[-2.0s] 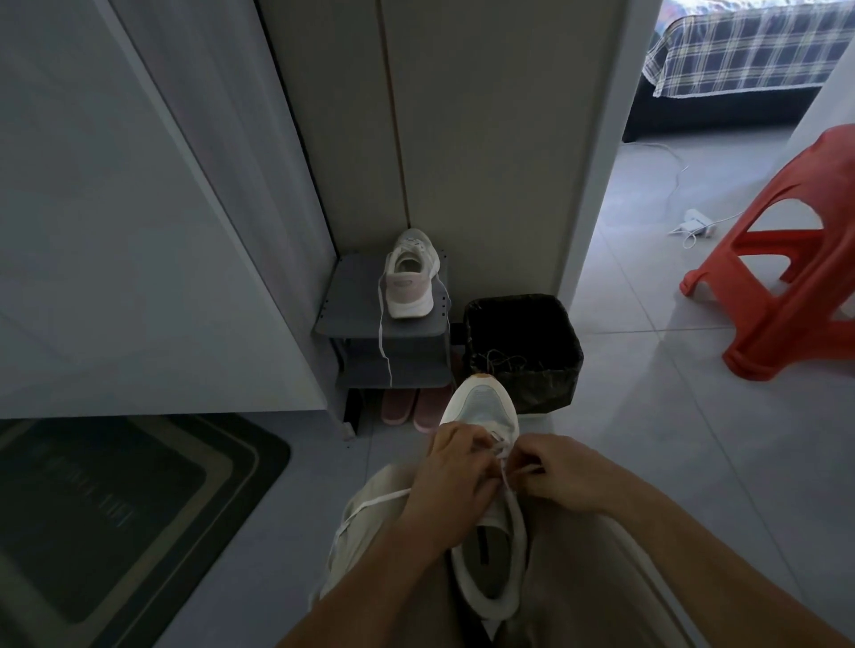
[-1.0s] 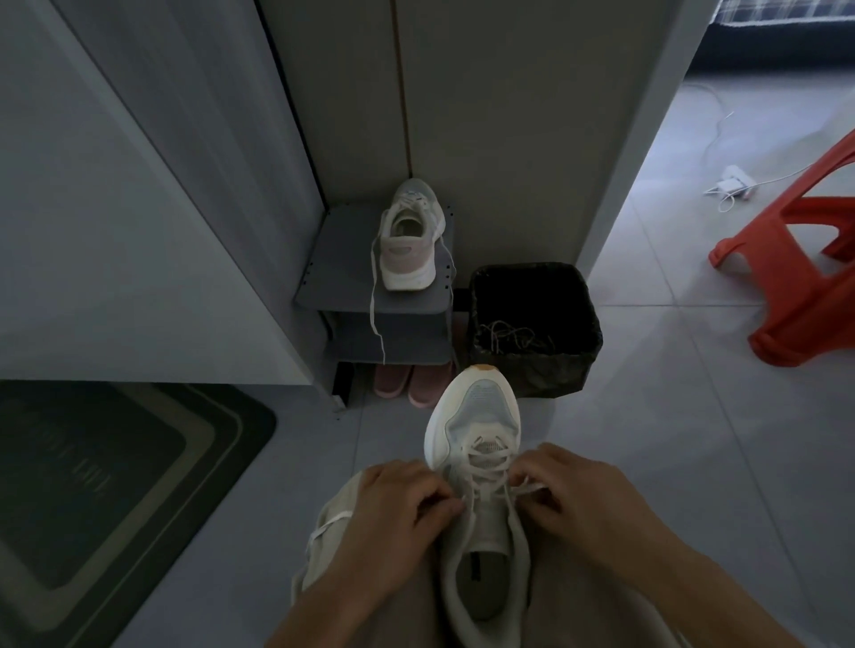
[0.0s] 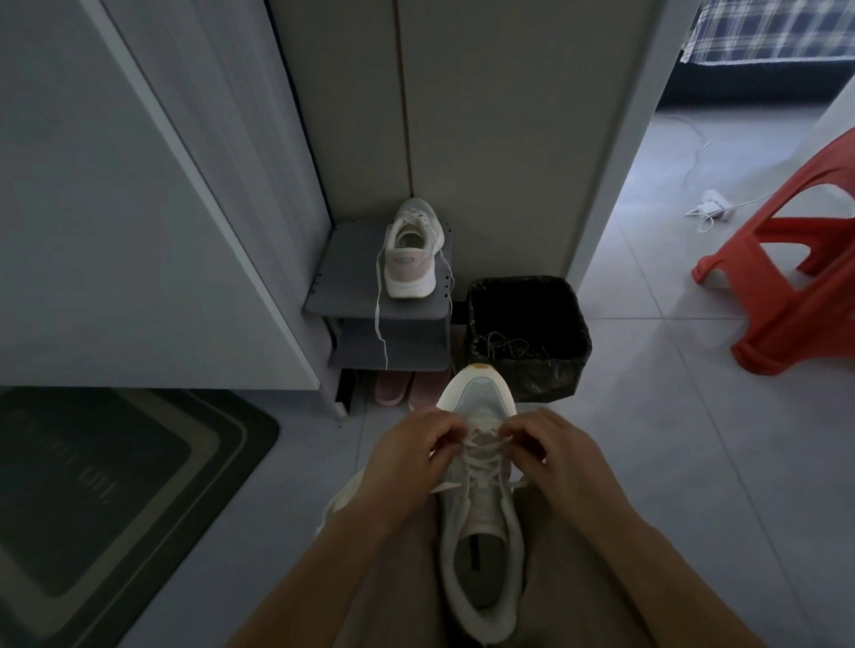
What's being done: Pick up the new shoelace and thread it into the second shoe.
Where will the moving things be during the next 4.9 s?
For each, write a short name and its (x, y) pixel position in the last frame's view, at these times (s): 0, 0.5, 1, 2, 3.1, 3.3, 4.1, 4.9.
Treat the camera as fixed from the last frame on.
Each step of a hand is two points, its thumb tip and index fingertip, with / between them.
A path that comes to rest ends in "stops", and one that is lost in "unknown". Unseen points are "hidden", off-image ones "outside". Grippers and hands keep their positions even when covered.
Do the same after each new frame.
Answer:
white and light blue sneaker: (480, 497) (469, 509) (466, 517) (470, 517) (470, 517) (478, 510) (472, 506) (469, 500)
white shoelace: (482, 457) (473, 462) (467, 471) (467, 494) (477, 501) (480, 503) (471, 456) (471, 449)
left hand: (461, 443)/(467, 433) (461, 449)/(454, 457) (451, 477)/(462, 461) (439, 493)/(427, 472) (458, 459)/(432, 444) (489, 519)/(466, 506) (440, 514)/(454, 496) (448, 509)/(449, 486)
right hand: (501, 440)/(494, 429) (488, 470)/(485, 460) (480, 473)/(479, 466) (556, 498)/(575, 511) unknown

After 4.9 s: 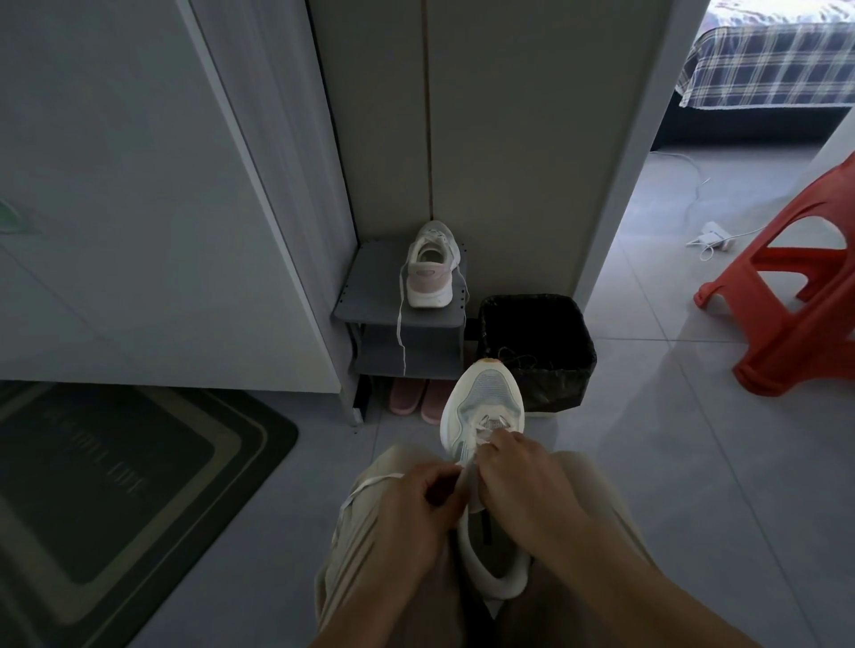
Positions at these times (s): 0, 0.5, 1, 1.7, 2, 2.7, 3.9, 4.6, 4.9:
white shoelace: (488, 428) (488, 426) (480, 459) (500, 453) (490, 455) (492, 448) (486, 442) (484, 449) (491, 448)
left hand: (467, 478)/(468, 460) (455, 461)/(458, 469) (164, 534)/(169, 538) (471, 454)/(478, 441) (431, 476)/(430, 484) (475, 456)/(484, 439) (469, 457)/(463, 473) (455, 440)/(455, 427) (456, 439)/(458, 437)
right hand: (465, 459)/(467, 451) (465, 459)/(461, 455) (532, 435)/(520, 422) (512, 461)/(517, 456) (509, 463)/(502, 450) (500, 469)/(491, 460) (477, 461)/(477, 460) (492, 465)/(498, 435) (502, 469)/(507, 447)

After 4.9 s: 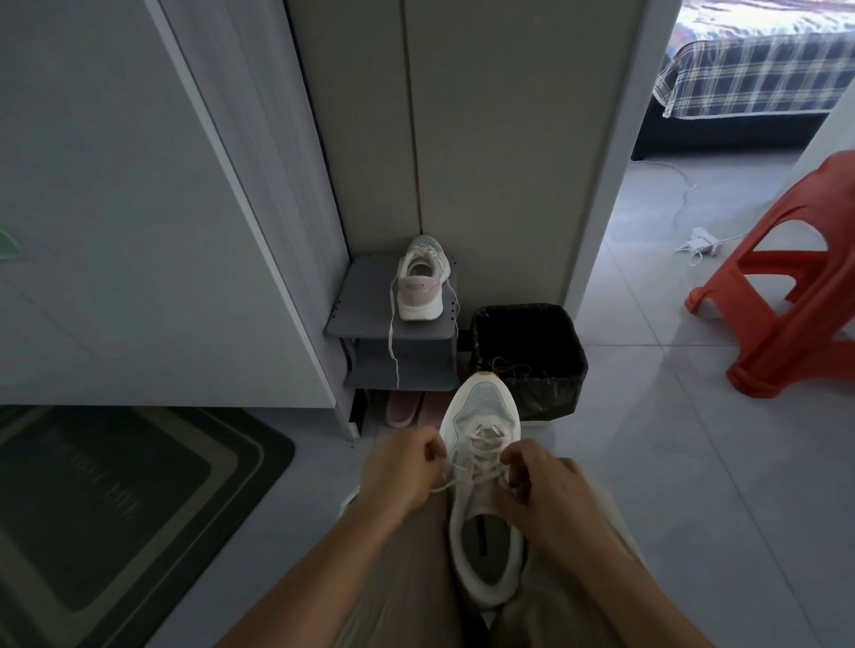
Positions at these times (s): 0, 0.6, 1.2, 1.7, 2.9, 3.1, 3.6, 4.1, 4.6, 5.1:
white shoelace: (478, 457) (481, 451) (477, 452) (469, 464) (468, 448) (470, 448) (468, 446) (493, 447) (485, 463) (480, 460)
left hand: (444, 449)/(447, 447) (482, 402)/(482, 382) (394, 470)/(396, 455) (446, 382)/(466, 371) (510, 462)/(505, 469) (501, 510)/(501, 510) (504, 462)/(507, 443) (508, 460)/(505, 428) (449, 471)/(440, 464) (451, 470)/(450, 482)
right hand: (489, 477)/(494, 455) (487, 341)/(483, 351) (579, 329)/(569, 322) (474, 441)/(493, 437) (506, 481)/(504, 483) (509, 479)/(505, 479) (518, 477)/(508, 480) (538, 477)/(532, 482) (704, 478)/(727, 466) (537, 462)/(544, 479)

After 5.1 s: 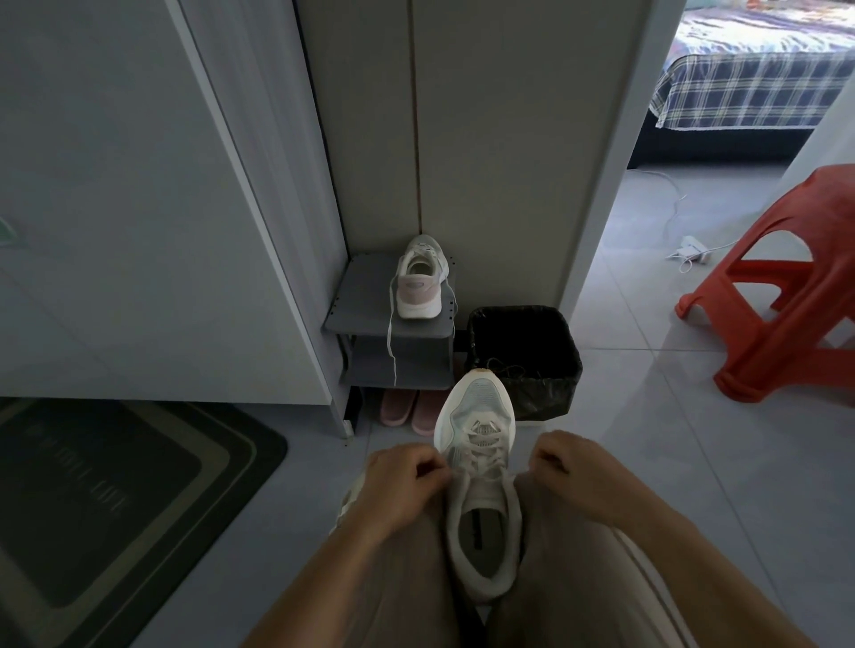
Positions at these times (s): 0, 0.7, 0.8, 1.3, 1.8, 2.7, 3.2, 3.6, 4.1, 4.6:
white shoelace: (481, 456) (484, 458) (492, 454) (498, 448) (493, 449) (489, 471) (507, 431) (491, 454) (484, 459) (483, 455)
left hand: (452, 466)/(452, 477) (440, 447)/(440, 438) (485, 455)/(484, 439) (505, 454)/(503, 443) (492, 450)/(479, 438) (474, 499)/(458, 510) (506, 434)/(494, 445) (497, 461)/(471, 453) (453, 494)/(463, 490) (451, 499)/(450, 494)
right hand: (537, 458)/(545, 474) (621, 438)/(650, 476) (618, 423)/(635, 461) (509, 464)/(493, 448) (511, 449)/(513, 460) (661, 432)/(685, 481) (656, 330)/(632, 353) (748, 283)/(711, 287) (498, 480)/(485, 454) (474, 487)/(467, 480)

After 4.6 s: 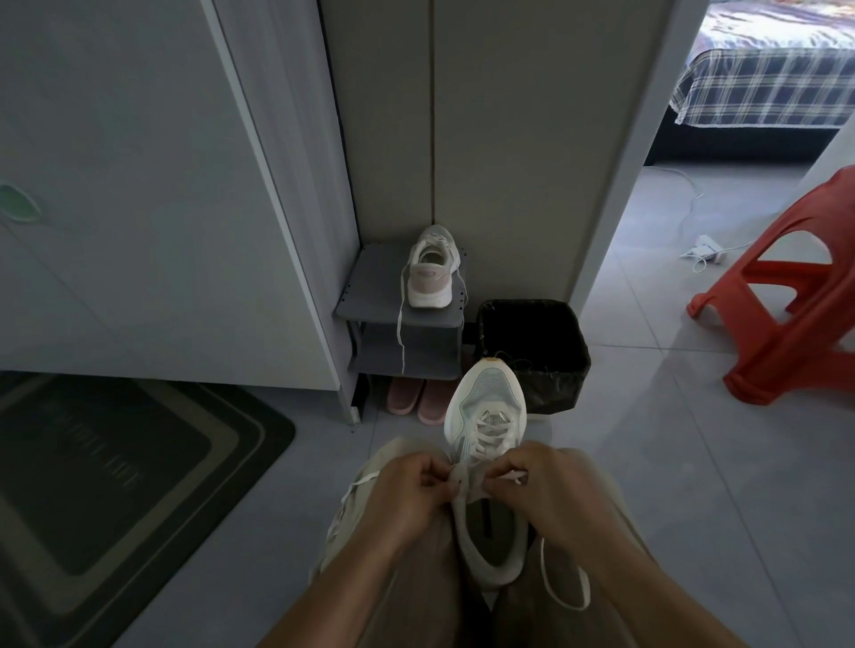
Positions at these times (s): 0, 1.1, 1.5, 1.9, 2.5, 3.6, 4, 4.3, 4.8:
white shoelace: (490, 441) (488, 437) (489, 433) (490, 449) (492, 447) (470, 459) (479, 444) (474, 444) (456, 478)
left hand: (458, 483)/(456, 478) (460, 477)/(459, 477) (455, 476)/(457, 475) (231, 473)/(236, 473) (452, 463)/(454, 453) (422, 468)/(427, 436) (455, 463)/(463, 452) (470, 451)/(469, 448) (439, 483)/(441, 489)
right hand: (481, 471)/(474, 464) (470, 483)/(471, 494) (468, 468)/(461, 463) (522, 432)/(519, 430) (514, 425)/(504, 426) (476, 454)/(477, 450) (484, 462)/(478, 458) (478, 443)/(477, 452) (469, 470)/(470, 469)

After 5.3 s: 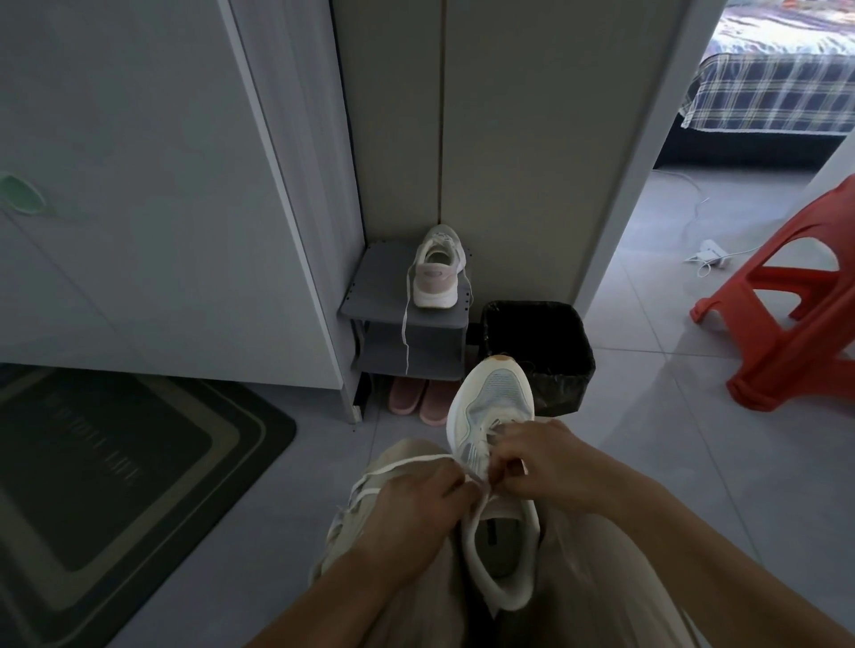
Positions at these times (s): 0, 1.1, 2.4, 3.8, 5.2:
white shoelace: (470, 462) (498, 449) (496, 445) (497, 460) (501, 471)
left hand: (468, 505)/(480, 498) (456, 376)/(472, 380) (513, 488)/(511, 482) (454, 479)/(454, 471) (489, 440)/(494, 433)
right hand: (486, 477)/(480, 475) (511, 483)/(514, 470) (531, 489)/(533, 492) (741, 505)/(760, 508) (521, 446)/(512, 436)

